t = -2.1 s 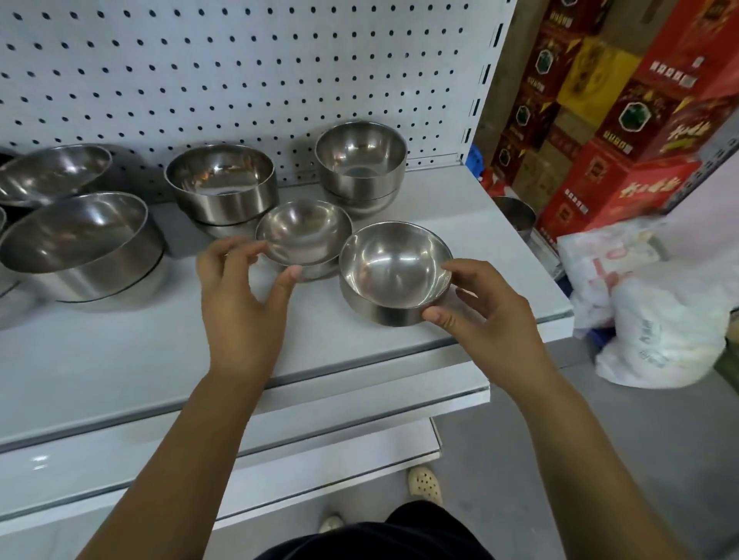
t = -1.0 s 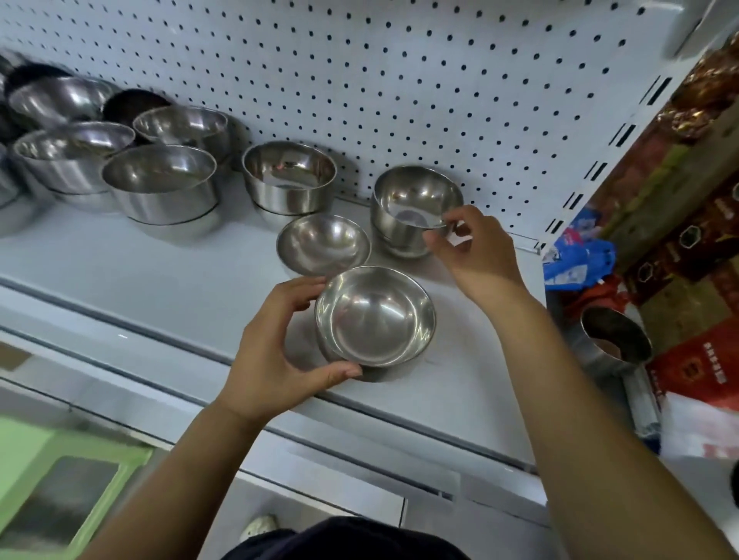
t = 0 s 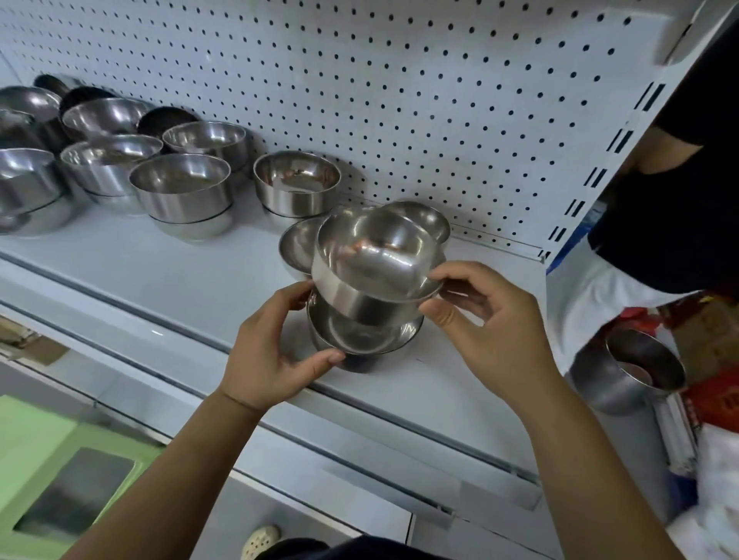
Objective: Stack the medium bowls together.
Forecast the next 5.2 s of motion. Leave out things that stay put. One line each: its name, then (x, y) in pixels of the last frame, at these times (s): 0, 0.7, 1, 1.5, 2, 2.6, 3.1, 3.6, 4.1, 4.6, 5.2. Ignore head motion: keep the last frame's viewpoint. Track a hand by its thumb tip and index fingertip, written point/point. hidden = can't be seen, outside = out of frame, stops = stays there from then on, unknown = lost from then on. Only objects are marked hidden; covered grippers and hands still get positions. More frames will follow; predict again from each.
medium steel bowl: (363, 335) (367, 350) (346, 359) (225, 331) (201, 291) (192, 287) (202, 289) (199, 290) (205, 294) (185, 291) (189, 302)
medium steel bowl: (376, 263) (370, 296) (347, 303) (222, 272) (193, 236) (166, 230) (175, 233) (167, 244) (171, 265) (149, 261) (147, 269)
medium steel bowl: (182, 186) (182, 186) (182, 186) (182, 186) (182, 186) (182, 186) (172, 170) (209, 176) (219, 216) (247, 224) (262, 232)
left hand: (341, 345)/(318, 283) (331, 330)/(317, 290) (304, 331)/(298, 299) (164, 295)/(189, 272) (159, 244)/(196, 242) (161, 205)/(143, 176) (146, 192)/(130, 173) (142, 199)/(139, 169) (151, 230)/(155, 189) (162, 244)/(181, 172) (150, 244)/(196, 177)
right hand: (424, 308)/(428, 277) (398, 355)/(418, 283) (361, 381)/(391, 292) (224, 344)/(270, 264) (189, 307)/(257, 240) (179, 298)/(262, 245) (191, 300)/(268, 249) (187, 299)/(263, 249) (199, 299)/(269, 253) (193, 310)/(270, 253) (206, 327)/(278, 265)

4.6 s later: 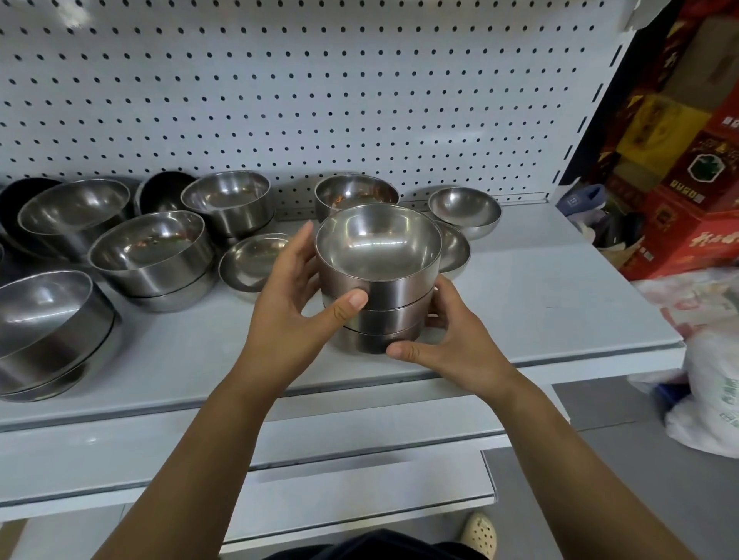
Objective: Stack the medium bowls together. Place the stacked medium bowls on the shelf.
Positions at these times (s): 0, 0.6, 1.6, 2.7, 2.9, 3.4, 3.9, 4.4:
medium steel bowl: (378, 337) (414, 339) outside outside outside outside outside outside
medium steel bowl: (379, 316) (416, 317) outside outside outside outside outside outside
medium steel bowl: (379, 254) (417, 253) outside outside outside outside outside outside
left hand: (367, 297)/(324, 225) (394, 296)/(364, 221) outside outside outside outside outside outside
right hand: (384, 353)/(410, 272) (417, 359)/(442, 276) outside outside outside outside outside outside

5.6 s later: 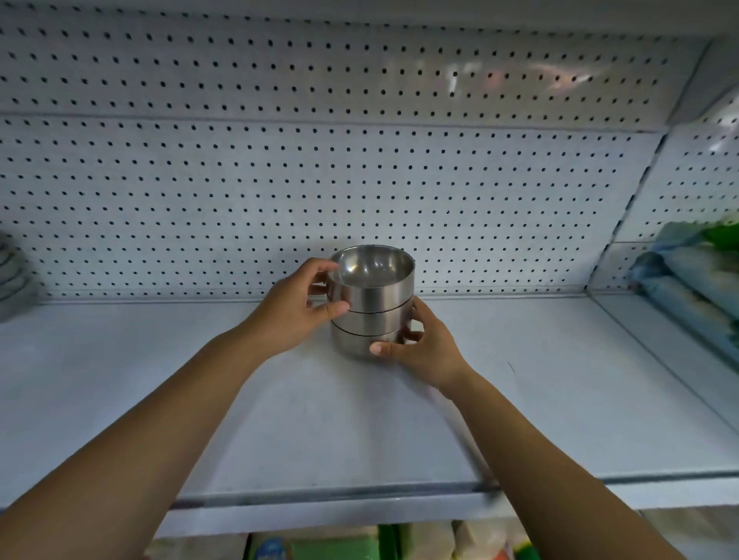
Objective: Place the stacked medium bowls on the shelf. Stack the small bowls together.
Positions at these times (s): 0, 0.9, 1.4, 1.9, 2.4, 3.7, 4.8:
medium steel bowl: (368, 342) (368, 310) (356, 320) hidden hidden hidden hidden
medium steel bowl: (371, 320) (369, 290) (358, 299) hidden hidden hidden hidden
medium steel bowl: (372, 276) (370, 251) (357, 270) hidden hidden hidden hidden
left hand: (346, 306)/(339, 270) (342, 297)/(333, 258) (265, 445)/(250, 399) outside unknown
right hand: (370, 348)/(391, 302) (379, 318)/(401, 279) (329, 427)/(335, 380) outside unknown

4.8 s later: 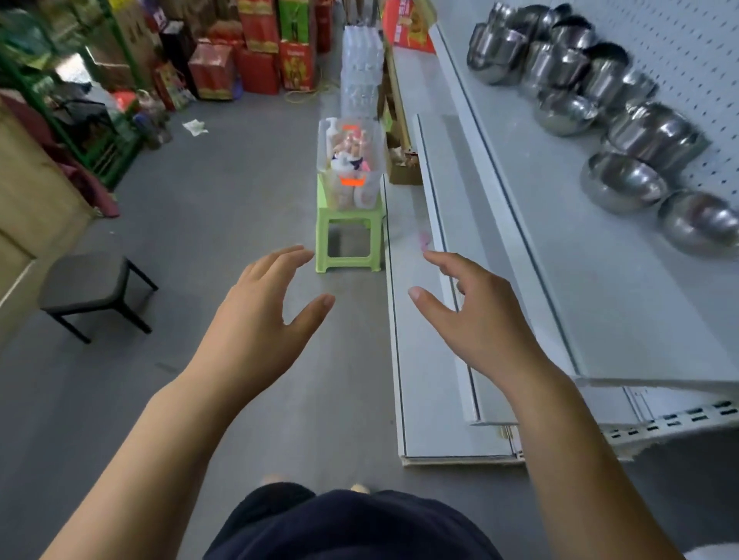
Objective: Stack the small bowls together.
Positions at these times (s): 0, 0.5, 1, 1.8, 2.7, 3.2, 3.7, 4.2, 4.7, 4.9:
small steel bowl: (566, 113) (566, 113) (566, 113) (560, 112) (563, 145) (545, 168) (545, 161) (549, 159) (550, 153) (549, 150)
small steel bowl: (624, 184) (624, 184) (624, 184) (618, 183) (616, 140) (579, 132) (574, 141) (574, 141) (574, 136) (573, 133)
small steel bowl: (700, 223) (700, 223) (700, 223) (700, 223) (700, 223) (700, 223) (700, 223) (703, 219) (690, 207) (674, 148)
left hand: (331, 296)/(311, 249) (360, 173)/(358, 149) (405, 128)/(417, 112) (556, 122)/(554, 94) (530, 139)/(557, 119) (527, 146)/(563, 122) (535, 140)/(565, 123) (541, 146)/(576, 109) (541, 140)/(577, 109) (539, 139)/(576, 103)
right hand: (416, 287)/(423, 249) (422, 180)/(436, 163) (456, 159)/(480, 154) (568, 172)/(635, 177) (575, 139)/(620, 139) (552, 133)/(592, 133) (549, 138)/(593, 136) (655, 201)/(717, 218) (659, 187)/(693, 211) (645, 144)/(681, 153)

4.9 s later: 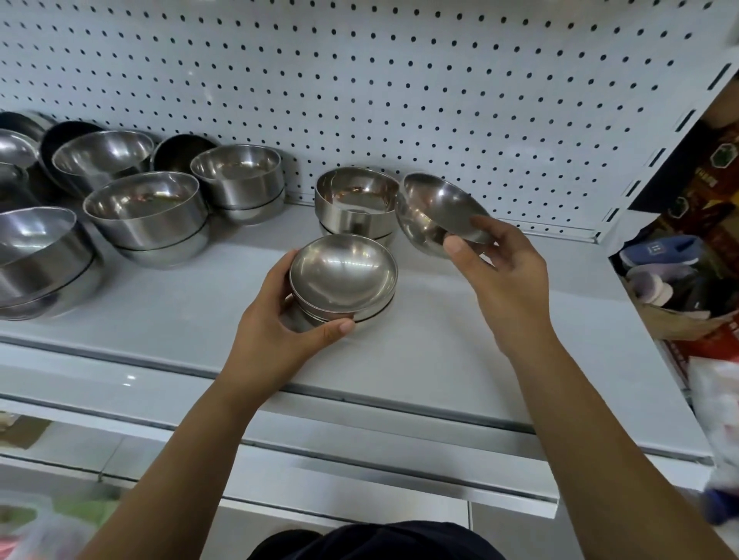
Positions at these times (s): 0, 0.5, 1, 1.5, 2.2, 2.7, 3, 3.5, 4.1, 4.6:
small steel bowl: (343, 312) (337, 323) (343, 325) (329, 326) (266, 316) (267, 319) (260, 310) (213, 280) (196, 283) (191, 283)
small steel bowl: (343, 276) (329, 298) (341, 308) (326, 310) (260, 301) (264, 305) (256, 297) (208, 265) (190, 270) (185, 270)
small steel bowl: (443, 216) (357, 247) (344, 264) (328, 264) (268, 262) (268, 263) (269, 263) (253, 245) (260, 245) (261, 247)
small steel bowl: (181, 154) (181, 154) (181, 154) (181, 154) (181, 154) (181, 154) (181, 154) (181, 154) (185, 152) (170, 136)
left hand: (351, 330)/(311, 252) (347, 327)/(303, 250) (331, 314)/(303, 247) (312, 316)/(286, 258) (261, 318)/(222, 258) (166, 263)/(156, 238) (166, 185)/(154, 176) (167, 146)/(153, 145) (179, 141)/(173, 139) (165, 125)/(158, 100)
right hand: (449, 241)/(469, 221) (360, 289)/(382, 235) (355, 307)/(366, 242) (340, 308)/(350, 248) (279, 301)/(286, 239) (271, 325)/(310, 229) (259, 333)/(311, 229) (223, 312)/(281, 228) stops

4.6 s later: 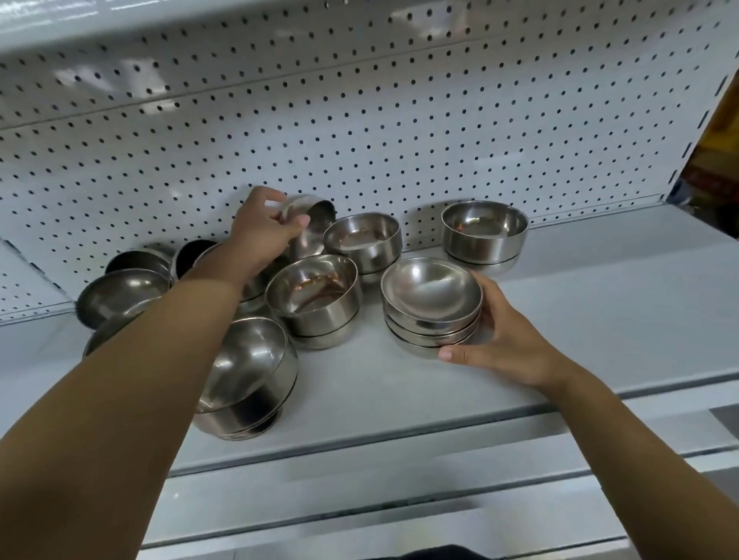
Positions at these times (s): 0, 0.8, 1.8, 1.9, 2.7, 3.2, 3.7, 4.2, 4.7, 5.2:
small steel bowl: (427, 341) (431, 344) (445, 345) (449, 346) (408, 388) (389, 391) (381, 399) (382, 397) (380, 403) (382, 404)
small steel bowl: (430, 329) (433, 332) (445, 335) (448, 336) (404, 377) (389, 380) (381, 386) (383, 385) (380, 390) (382, 393)
small steel bowl: (432, 294) (435, 304) (443, 320) (446, 321) (398, 361) (387, 363) (377, 332) (385, 363) (383, 370) (382, 373)
small steel bowl: (305, 225) (410, 246) (433, 277) (434, 279) (377, 319) (379, 318) (377, 317) (386, 345) (384, 350) (382, 352)
small steel bowl: (113, 326) (113, 326) (113, 326) (113, 326) (155, 324) (174, 291) (343, 270) (376, 306) (383, 299) (380, 300)
left hand: (307, 216)/(288, 198) (371, 218)/(376, 227) (387, 256)/(380, 298) (380, 257)/(377, 295) (175, 322)/(153, 325) (168, 298)/(172, 302) (325, 306)/(321, 297) (366, 345)/(366, 338) (369, 358)/(349, 324) (373, 363)/(342, 334)
right hand: (442, 360)/(453, 275) (445, 359)/(457, 271) (447, 364)/(460, 278) (451, 365)/(460, 275) (391, 414)/(411, 303) (376, 411)/(408, 307) (382, 378)/(406, 308) (387, 379)/(410, 312) (387, 380)/(412, 311) (384, 382)/(415, 307)

